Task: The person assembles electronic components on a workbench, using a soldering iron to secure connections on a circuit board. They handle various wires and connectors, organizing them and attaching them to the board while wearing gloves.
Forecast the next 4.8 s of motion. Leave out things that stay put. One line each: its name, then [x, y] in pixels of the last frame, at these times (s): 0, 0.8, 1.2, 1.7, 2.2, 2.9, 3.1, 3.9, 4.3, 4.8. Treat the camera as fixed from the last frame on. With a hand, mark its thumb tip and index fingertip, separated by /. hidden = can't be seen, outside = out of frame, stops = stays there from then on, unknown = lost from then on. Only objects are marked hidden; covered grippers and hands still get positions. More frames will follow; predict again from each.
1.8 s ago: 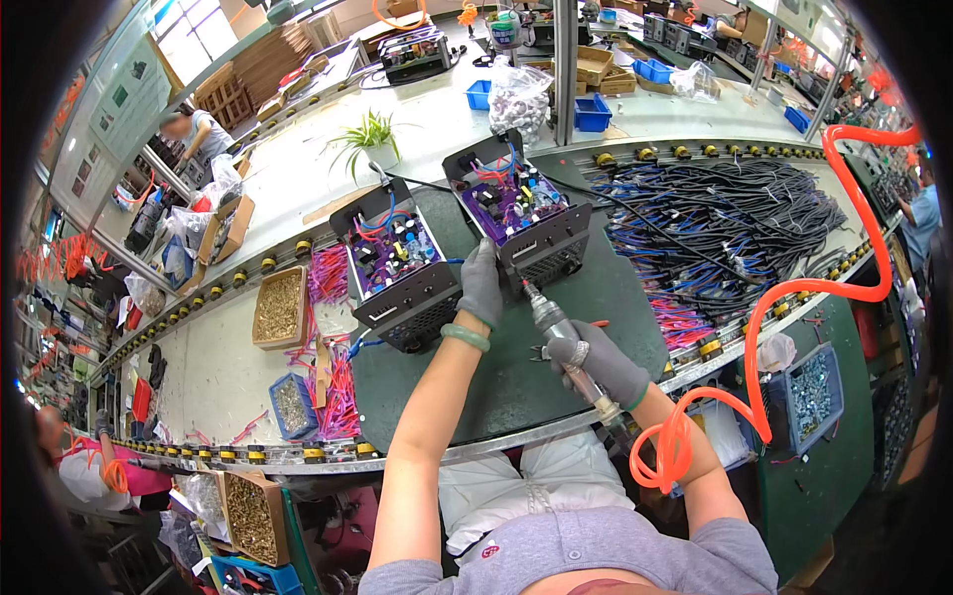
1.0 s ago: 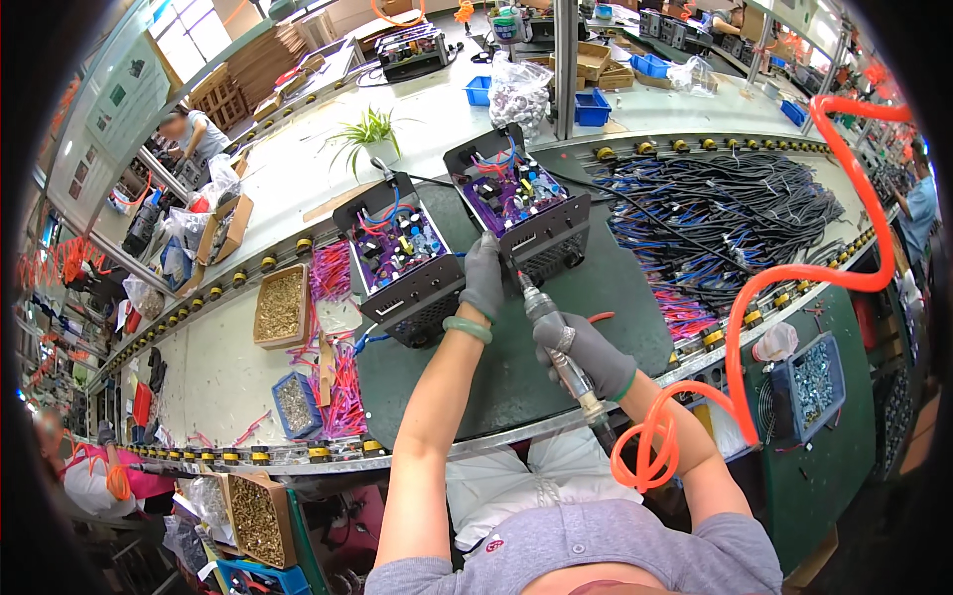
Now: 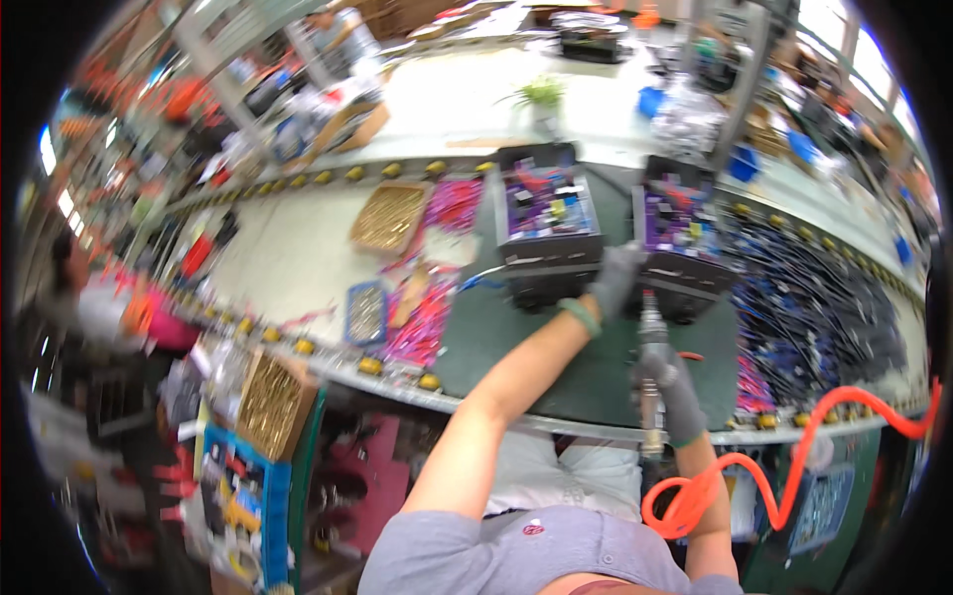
silver pneumatic screwdriver: [652, 378] [612, 457] [621, 442] [629, 444] [643, 452] [660, 440] [658, 437] [682, 420] [697, 393] [693, 393]
orange coiled air hose: [812, 424] [833, 490] [830, 483] [822, 520] [801, 521] [843, 473] [826, 482] [840, 474] [846, 429] [847, 452]
left hand: [640, 248]/[650, 255] [362, 309]/[354, 312] [328, 304]/[330, 307] [539, 316]/[549, 318] [629, 330]/[626, 343] [651, 321]/[642, 339] [658, 319]/[644, 337] [681, 319]/[654, 349] [731, 278]/[717, 259] [734, 285]/[706, 275]
right hand: [647, 356]/[642, 360] [595, 438]/[589, 438] [605, 435]/[598, 425] [619, 459]/[606, 436] [621, 463]/[630, 429] [642, 441]/[644, 417] [639, 440]/[657, 405] [675, 416]/[673, 401] [701, 374]/[687, 372] [701, 368]/[682, 368]

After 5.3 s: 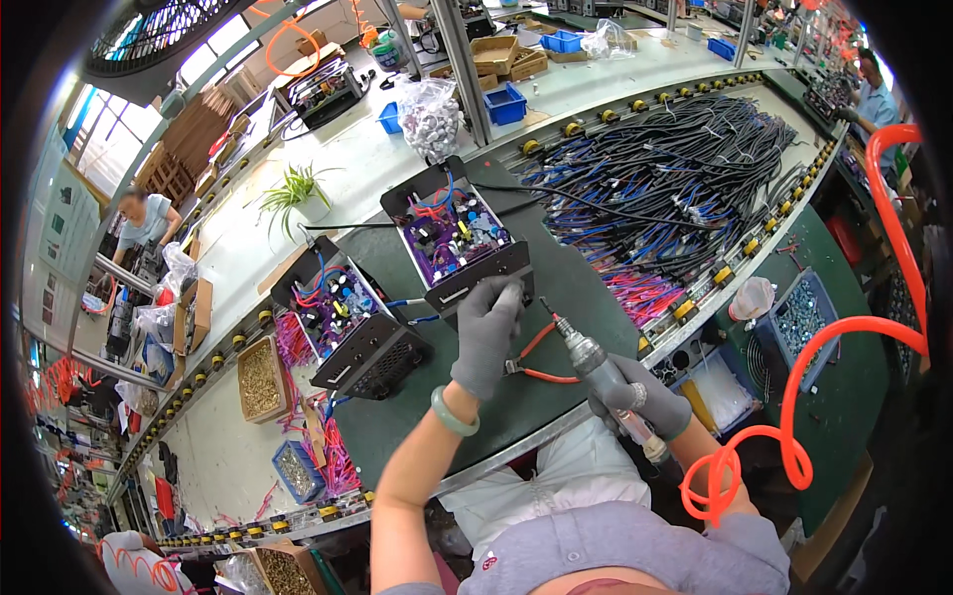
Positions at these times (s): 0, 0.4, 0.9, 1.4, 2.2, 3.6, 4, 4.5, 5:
silver pneumatic screwdriver: [610, 387] [608, 408] [616, 407] [593, 359] [585, 355] [812, 323] stops
orange-handled cutting pliers: [536, 360] [536, 360] [536, 360] [536, 360] [536, 360] [527, 392] [531, 389] [536, 385] [541, 381]
black chassis with purple circuit board: [347, 318] [347, 318] [347, 318] [347, 318] [347, 318] [347, 318] [211, 420] [187, 432] [173, 460]
black chassis with purple circuit board: [457, 241] [457, 241] [457, 241] [457, 241] [457, 241] [457, 241] [287, 361] hidden hidden
black chassis with purple circuit board: hidden [687, 179] [687, 179] [687, 179] [687, 179] [687, 179] [687, 179] [698, 178] [569, 242]
black chassis with purple circuit board: hidden hidden [817, 149] [817, 149] [817, 149] [817, 149] [772, 148] [752, 149] [706, 203]
green work pallet: [465, 350] [465, 350] [465, 350] [465, 350] [465, 350] [401, 365] [306, 428] [220, 441] [200, 472]
green work pallet: hidden [656, 196] [656, 196] [656, 196] [656, 196] [656, 196] [652, 186] [677, 198] [597, 245]
orange coiled air hose: [826, 335] [827, 350] [831, 376] [795, 281] [806, 285] [802, 207] stops
left hand: [513, 284]/[524, 288] [519, 307]/[539, 320] [530, 315]/[536, 330] [529, 224]/[513, 209] [549, 228]/[527, 236] [580, 297]/[565, 307] [453, 357]/[443, 368] [302, 405]/[296, 413] [465, 282]/[450, 255]
right hand: [605, 392]/[588, 382] [612, 420]/[583, 399] [588, 433]/[594, 380] [575, 356]/[575, 348] [569, 339]/[563, 345] [545, 397]/[526, 376] [646, 270]/[642, 244] [663, 238]/[667, 240] [547, 392]/[543, 361]

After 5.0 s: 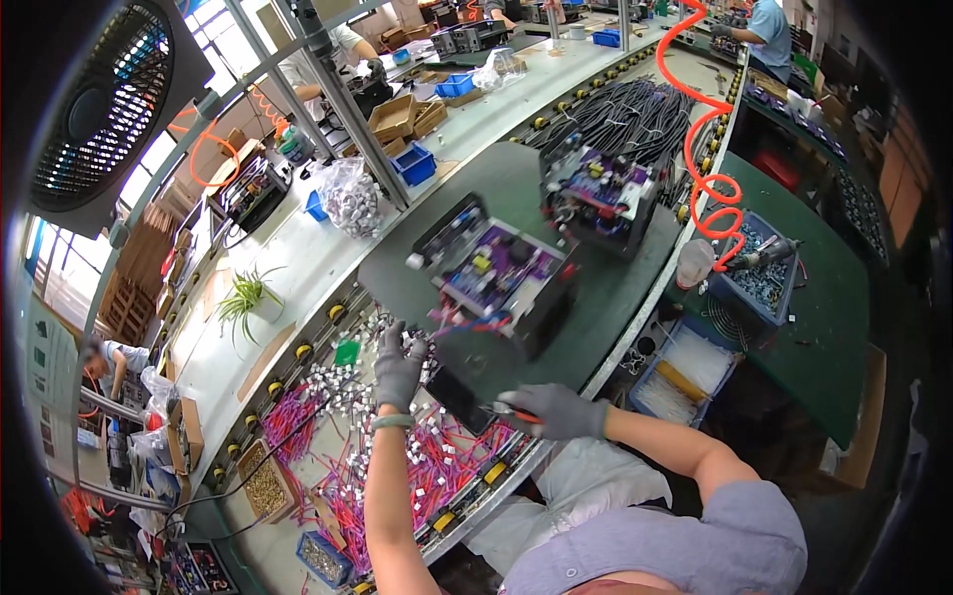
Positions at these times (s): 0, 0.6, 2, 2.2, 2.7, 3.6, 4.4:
orange-handled cutting pliers: [515, 412] [550, 337] [572, 277] [594, 310] [538, 358] [542, 359] [488, 442]
black chassis with purple circuit board: [497, 277] [372, 412] [360, 435] [354, 441] stops
black chassis with purple circuit board: [602, 195] [484, 288] [487, 286] [476, 290] stops
green work pallet: [524, 271] [449, 367] [441, 381] stops
left hand: [419, 344]/[398, 324] [320, 412]/[342, 394] [382, 504]/[369, 501] [430, 504]/[415, 496] [510, 381]/[483, 366] [506, 406]/[497, 406] [434, 483]/[440, 477]
right hand: [526, 420]/[510, 393] [514, 346]/[559, 299] [552, 291]/[550, 265] [587, 332]/[580, 304] [555, 367]/[521, 343] [550, 374]/[532, 347] [495, 453]/[464, 433]

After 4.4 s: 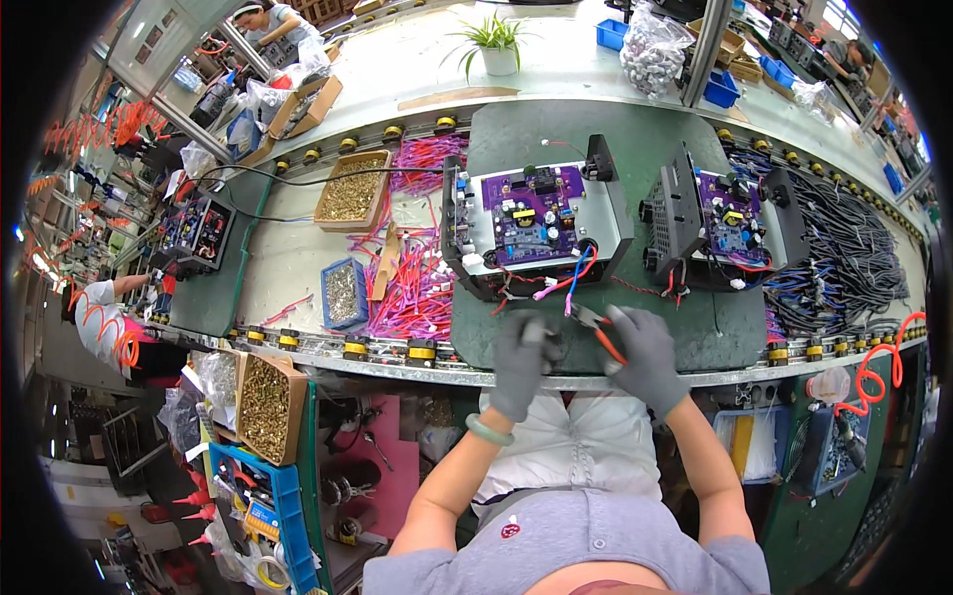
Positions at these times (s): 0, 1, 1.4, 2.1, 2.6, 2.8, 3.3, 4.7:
orange-handled cutting pliers: [602, 332] [522, 316] [518, 322] [716, 324] [764, 322] stops
left hand: [542, 319]/[547, 319] [501, 313]/[505, 314] [506, 316]/[511, 318] [352, 318]/[348, 314] [339, 310]/[337, 308] [369, 259]/[371, 253] [698, 275]/[724, 263] [694, 194]/[674, 182]
right hand: [610, 346]/[612, 307] [549, 334]/[542, 311] [544, 339]/[537, 311] [708, 341]/[716, 312] [607, 291]/[606, 280] [620, 326]/[619, 314] [674, 274]/[671, 267] [673, 260]/[671, 252]

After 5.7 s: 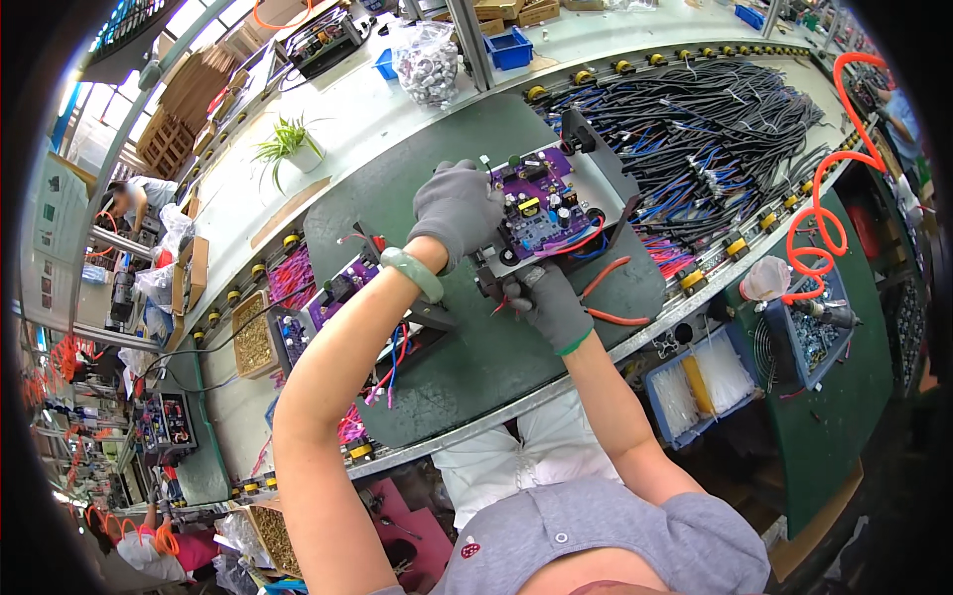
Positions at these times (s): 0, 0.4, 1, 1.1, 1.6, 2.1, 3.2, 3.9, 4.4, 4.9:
blue wire with pink terminal: [393, 372] [393, 372] [393, 372] [393, 372] [393, 372] [393, 372] [393, 372] [393, 372] [393, 372] [413, 366]
left hand: [496, 191]/[477, 196] [498, 194]/[479, 198] [501, 194]/[485, 193] [502, 194]/[484, 195] [502, 191]/[485, 189] [519, 193]/[494, 186] [322, 299]/[319, 291] [315, 299]/[315, 294] [318, 300]/[320, 296] [415, 428]/[404, 404]
right hand: [517, 263]/[505, 267] [513, 268]/[500, 272] [528, 290]/[525, 280] [534, 296]/[532, 277] [531, 260]/[516, 248] [524, 252]/[527, 240] [347, 247]/[344, 249] [374, 249]/[380, 244] [380, 257]/[382, 246] [434, 350]/[423, 352]

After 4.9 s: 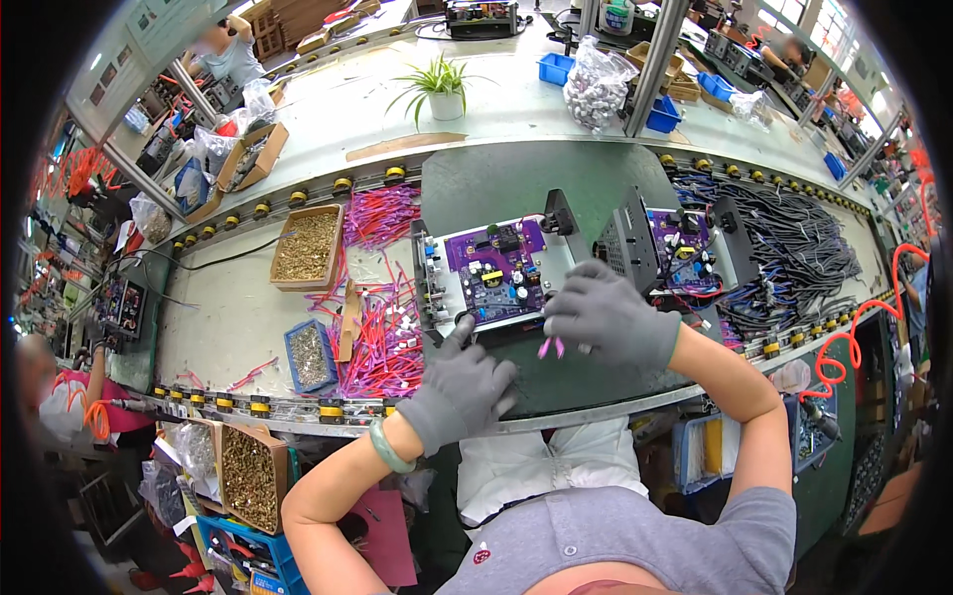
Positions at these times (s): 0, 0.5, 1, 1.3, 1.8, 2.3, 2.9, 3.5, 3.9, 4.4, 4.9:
blue wire with pink terminal: [558, 338] [528, 263] [527, 258] [512, 254] [519, 255] [508, 263] [509, 262] hidden hidden hidden hidden
red wire with pink terminal: [546, 344] [546, 344] [546, 344] [546, 344] [546, 344] [546, 344] [546, 344] [549, 346] [553, 258] stops
left hand: [500, 402]/[500, 374] [521, 267]/[515, 256] [517, 278]/[513, 266] [486, 328]/[493, 308] [491, 329]/[485, 320] [493, 329]/[487, 320] [495, 328]/[493, 318] [497, 316]/[504, 295] [549, 267]/[532, 253] [554, 256]/[529, 258] [510, 242]/[494, 242]
right hand: [570, 332]/[561, 330] [532, 268]/[532, 260] [542, 258]/[544, 259] [535, 264]/[528, 262] [537, 267]/[538, 267] [537, 275]/[532, 271] [543, 277]/[534, 270] [572, 342]/[550, 335] [557, 265]/[547, 248] [548, 263]/[546, 250] [548, 253]/[552, 255]

